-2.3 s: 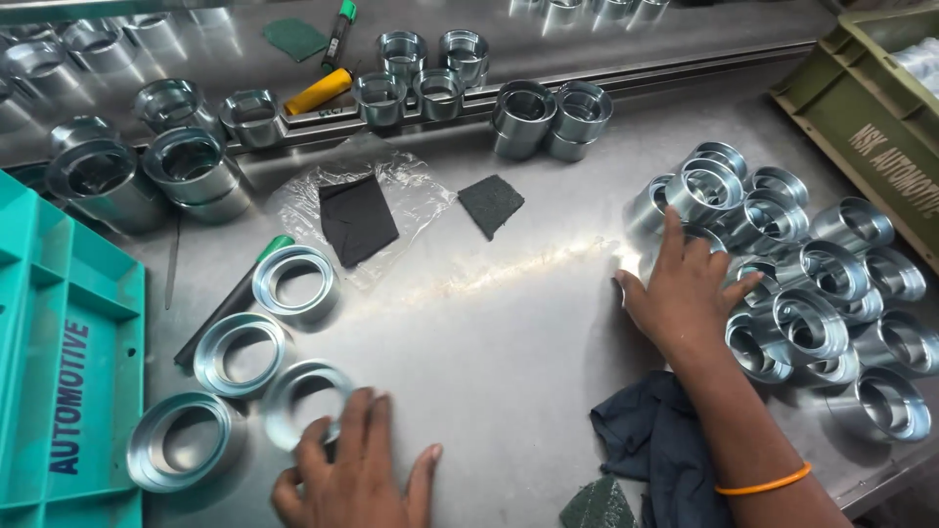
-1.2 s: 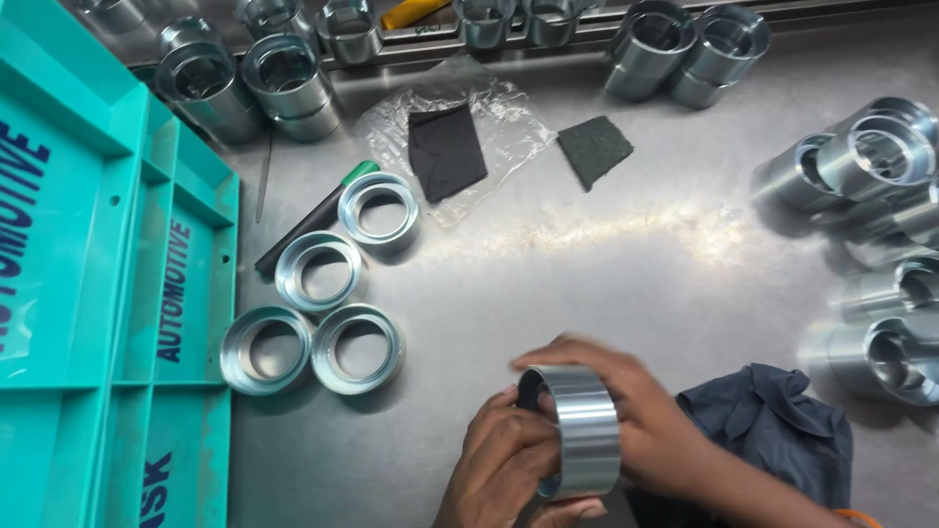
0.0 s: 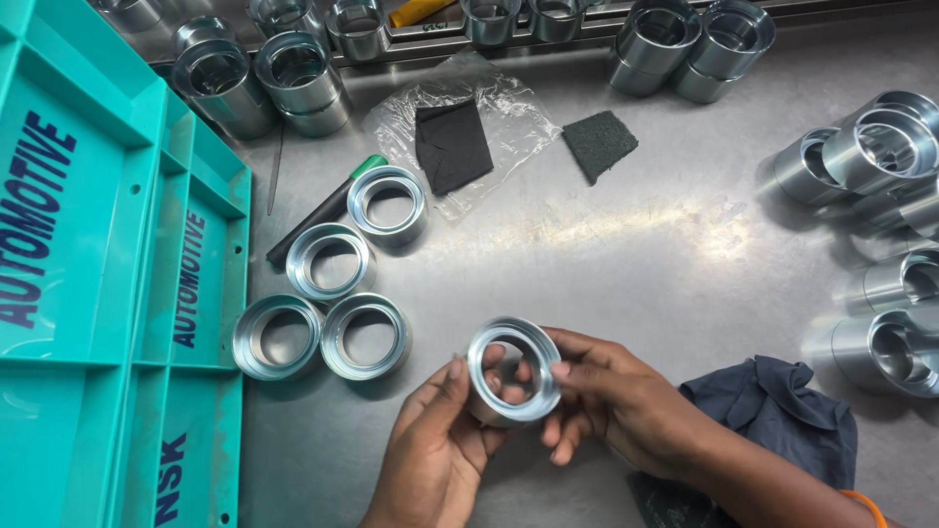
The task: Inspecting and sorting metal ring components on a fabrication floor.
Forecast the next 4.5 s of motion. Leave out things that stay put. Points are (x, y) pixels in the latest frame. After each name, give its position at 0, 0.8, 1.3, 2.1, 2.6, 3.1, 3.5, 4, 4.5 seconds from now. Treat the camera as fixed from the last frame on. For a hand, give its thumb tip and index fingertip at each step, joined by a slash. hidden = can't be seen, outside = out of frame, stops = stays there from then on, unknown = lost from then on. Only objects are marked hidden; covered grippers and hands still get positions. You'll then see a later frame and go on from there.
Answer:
shiny steel ring: (365, 337) (365, 337) (365, 337) (365, 337) (365, 337) (361, 340) (350, 361) (286, 432) (286, 432)
shiny steel ring: (514, 370) (486, 408) (519, 427) (535, 342) (456, 312) (456, 317) (440, 318) (369, 350) (369, 350)
shiny steel ring: hidden hidden hidden hidden hidden hidden outside (575, 385) (571, 375)
left hand: (446, 360)/(495, 354) (390, 370)/(490, 343) (433, 360)/(482, 343) (487, 380)/(477, 329) (526, 385)/(505, 334) (499, 335)/(451, 264) (483, 333)/(420, 272) (568, 429)/(581, 422) (584, 436)/(568, 394)
right hand: (551, 369)/(515, 344) (538, 509)/(522, 440) (505, 511)/(489, 473) (548, 419)/(573, 396) (645, 291)/(644, 269) (886, 297)/outside (856, 338)/(911, 298) (569, 364)/(553, 328) (551, 361)/(521, 354)

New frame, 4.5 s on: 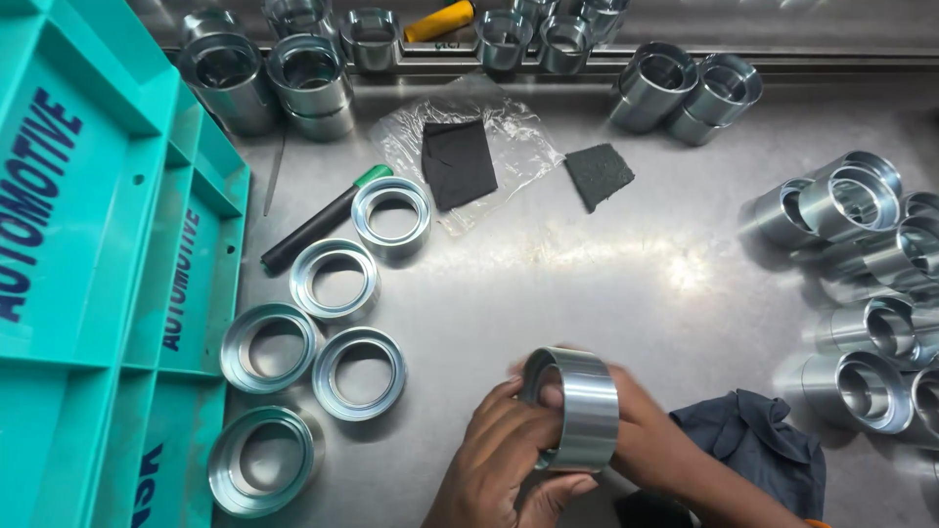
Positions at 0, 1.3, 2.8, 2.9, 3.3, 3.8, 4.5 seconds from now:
shiny steel ring: (572, 409) (515, 385) (490, 455) (483, 429) (432, 317) stops
shiny steel ring: hidden hidden hidden hidden (641, 300) (571, 406) (560, 427)
left hand: (590, 473)/(568, 429) (446, 375)/(500, 370) (536, 480)/(511, 349) (528, 459)/(532, 353) (519, 412)/(499, 352) (604, 497)/(583, 453) (601, 489)/(577, 457)
right hand: (556, 395)/(523, 386) (584, 362)/(534, 353) unknown

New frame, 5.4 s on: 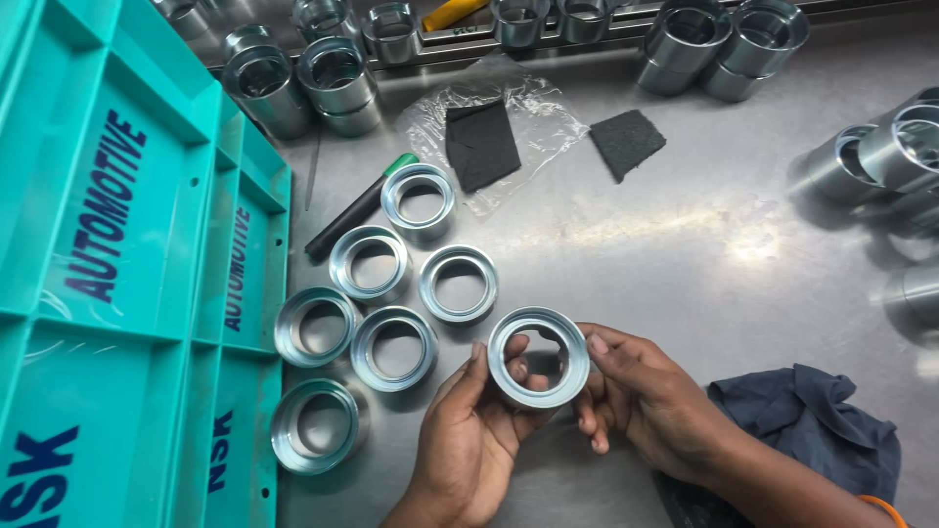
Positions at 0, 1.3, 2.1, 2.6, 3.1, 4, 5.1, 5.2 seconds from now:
shiny steel ring: (537, 358) (519, 410) (601, 359) (483, 365) stops
shiny steel ring: (905, 147) (905, 147) (905, 147) (869, 138) (655, 376) (591, 394) (586, 402) (585, 403)
left hand: (470, 351)/(522, 349) (502, 397)/(455, 293) (641, 478)/(610, 421) (624, 483)/(626, 441) (569, 419)/(571, 349) (628, 447)/(588, 400) unknown
right hand: (594, 334)/(544, 346) (654, 433)/(593, 410) (606, 379)/(609, 357) (790, 171)/(860, 97) (675, 345)/(673, 294) (589, 395)/(581, 428) (524, 139)/(497, 160) (617, 191)/(557, 222)

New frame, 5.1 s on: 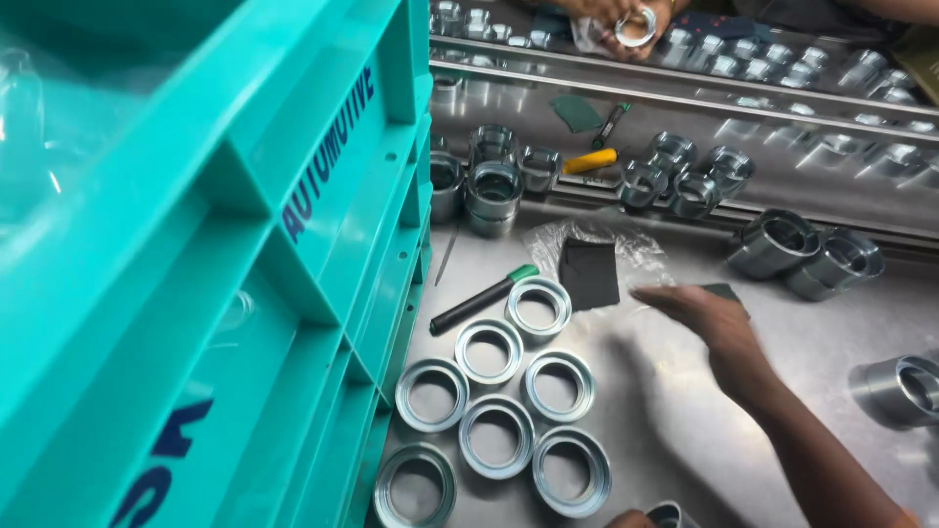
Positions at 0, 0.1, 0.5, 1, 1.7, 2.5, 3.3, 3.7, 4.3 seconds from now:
shiny steel ring: outside outside outside outside outside outside outside (710, 495) outside
right hand: (690, 293)/(642, 297) (779, 363)/(692, 367) outside outside/(702, 517) (730, 525)/(660, 496) outside/(658, 486) (714, 527)/(682, 477) (710, 506)/(645, 492) outside

